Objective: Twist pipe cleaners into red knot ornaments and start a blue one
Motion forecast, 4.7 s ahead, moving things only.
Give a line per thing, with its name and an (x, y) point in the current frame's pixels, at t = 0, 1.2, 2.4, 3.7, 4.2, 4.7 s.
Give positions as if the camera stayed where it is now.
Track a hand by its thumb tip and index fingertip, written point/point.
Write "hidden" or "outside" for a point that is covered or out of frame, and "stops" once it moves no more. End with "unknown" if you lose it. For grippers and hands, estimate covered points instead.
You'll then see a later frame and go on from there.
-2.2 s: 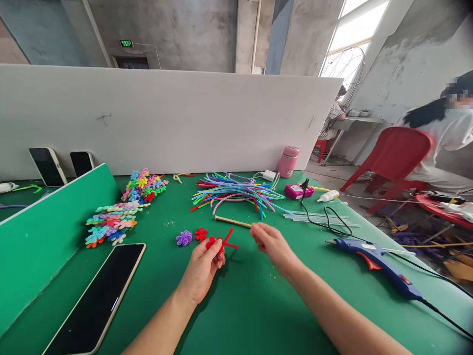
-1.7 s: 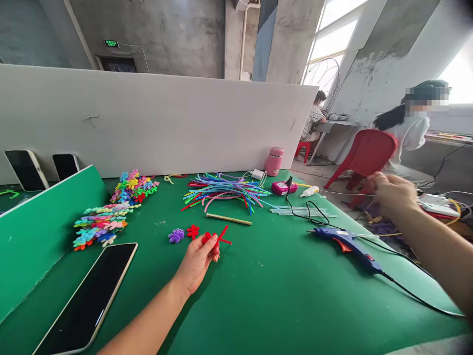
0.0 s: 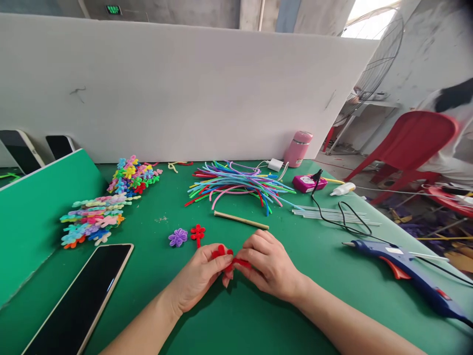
left hand: (235, 255)/(232, 264) (228, 249)/(222, 261) (232, 254)/(234, 270) (232, 255)/(225, 268) (237, 258)/(235, 274) (237, 261)/(239, 277)
right hand: (238, 263)/(235, 261) (238, 265)/(232, 253) (239, 254)/(246, 268) (237, 266)/(236, 262) (240, 258)/(249, 278) (240, 258)/(250, 280)

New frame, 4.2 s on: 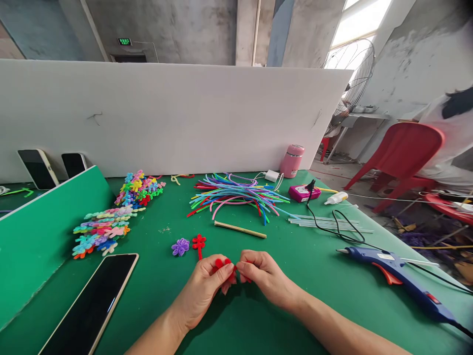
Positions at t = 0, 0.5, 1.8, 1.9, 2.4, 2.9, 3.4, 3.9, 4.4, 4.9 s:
left hand: (235, 263)/(234, 279) (235, 266)/(237, 281) (235, 265)/(236, 281) (235, 265)/(234, 280) (226, 257)/(222, 264) (227, 257)/(221, 266) (226, 257)/(221, 265) (228, 258)/(225, 268) (228, 259)/(222, 266) (233, 265)/(228, 274)
right hand: (238, 263)/(246, 282) (238, 263)/(247, 284) (238, 259)/(246, 275) (237, 258)/(244, 275) (246, 250)/(240, 251) (242, 261)/(238, 260) (326, 194)/(319, 201) (327, 216)/(334, 193) (240, 266)/(234, 258) (240, 273)/(238, 272)

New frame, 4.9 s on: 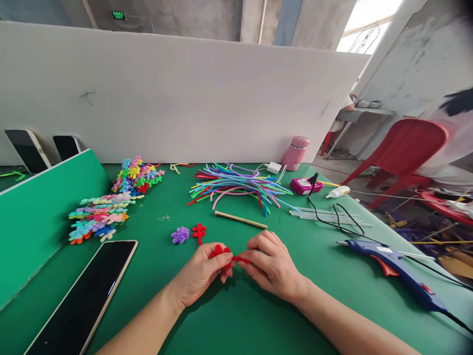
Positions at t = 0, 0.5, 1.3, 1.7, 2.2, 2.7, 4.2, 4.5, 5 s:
left hand: (235, 254)/(230, 262) (238, 254)/(238, 270) (229, 247)/(226, 253) (225, 246)/(220, 253) (232, 252)/(227, 263) (238, 254)/(233, 267) (232, 253)/(229, 265) (235, 257)/(231, 267) (240, 259)/(239, 273)
right hand: (243, 262)/(240, 261) (246, 253)/(252, 268) (250, 230)/(241, 226) (240, 250)/(228, 238) (238, 261)/(234, 258) (242, 253)/(250, 266) (242, 257)/(238, 256) (243, 257)/(244, 270) (248, 260)/(253, 271)

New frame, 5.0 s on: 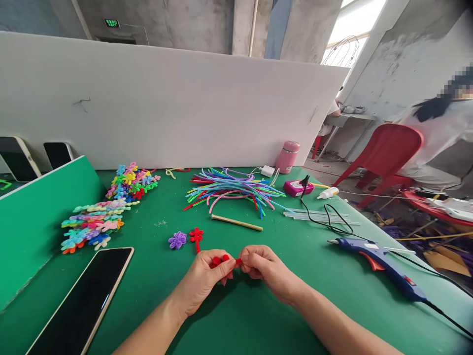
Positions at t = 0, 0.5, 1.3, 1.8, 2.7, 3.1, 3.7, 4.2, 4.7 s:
left hand: (237, 260)/(237, 275) (237, 263)/(236, 278) (229, 259)/(227, 270) (235, 263)/(231, 275) (231, 257)/(228, 271) (230, 256)/(226, 268) (234, 261)/(229, 275) (239, 265)/(233, 283) (239, 266)/(233, 283)
right hand: (245, 261)/(249, 271) (241, 261)/(245, 274) (238, 269)/(232, 263) (240, 264)/(240, 274) (240, 259)/(236, 253) (241, 263)/(234, 243) (243, 261)/(234, 237) (243, 263)/(235, 248) (240, 263)/(232, 249)

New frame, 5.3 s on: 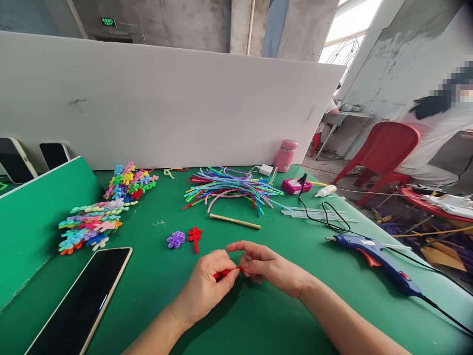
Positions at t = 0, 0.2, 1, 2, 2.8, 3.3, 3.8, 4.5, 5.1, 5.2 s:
red pipe cleaner flower ornament: (222, 273) (228, 271) (214, 266) (218, 240) (213, 235) (217, 238) (217, 237) (224, 242) (229, 242) (228, 241)
left hand: (238, 269)/(241, 284) (237, 270)/(241, 286) (235, 263)/(230, 281) (224, 244)/(228, 253) (221, 244)/(224, 247) (226, 248)/(229, 252) stops
right hand: (245, 268)/(228, 253) (247, 266)/(230, 251) (238, 262)/(231, 239) (239, 250)/(237, 226) (293, 215)/(291, 189) (435, 223)/(461, 213) unknown

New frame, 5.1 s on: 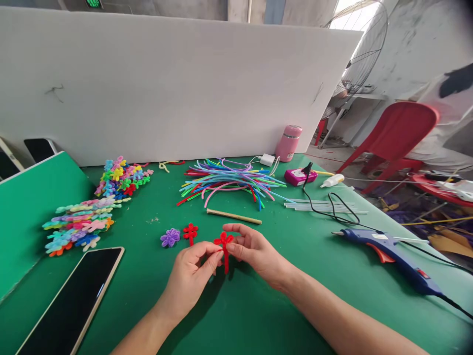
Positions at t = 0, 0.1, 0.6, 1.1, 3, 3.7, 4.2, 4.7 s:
left hand: (223, 254)/(225, 259) (222, 250)/(225, 256) (218, 247)/(217, 260) (217, 247)/(222, 255) outside (219, 256)/(220, 278) (219, 258)/(214, 284) (215, 258)/(215, 274)
right hand: (226, 243)/(224, 230) (225, 242)/(225, 228) (219, 257)/(219, 234) (224, 248)/(225, 226) (225, 252)/(228, 224) (226, 244)/(227, 222) (223, 246)/(225, 226) (228, 237)/(227, 221)

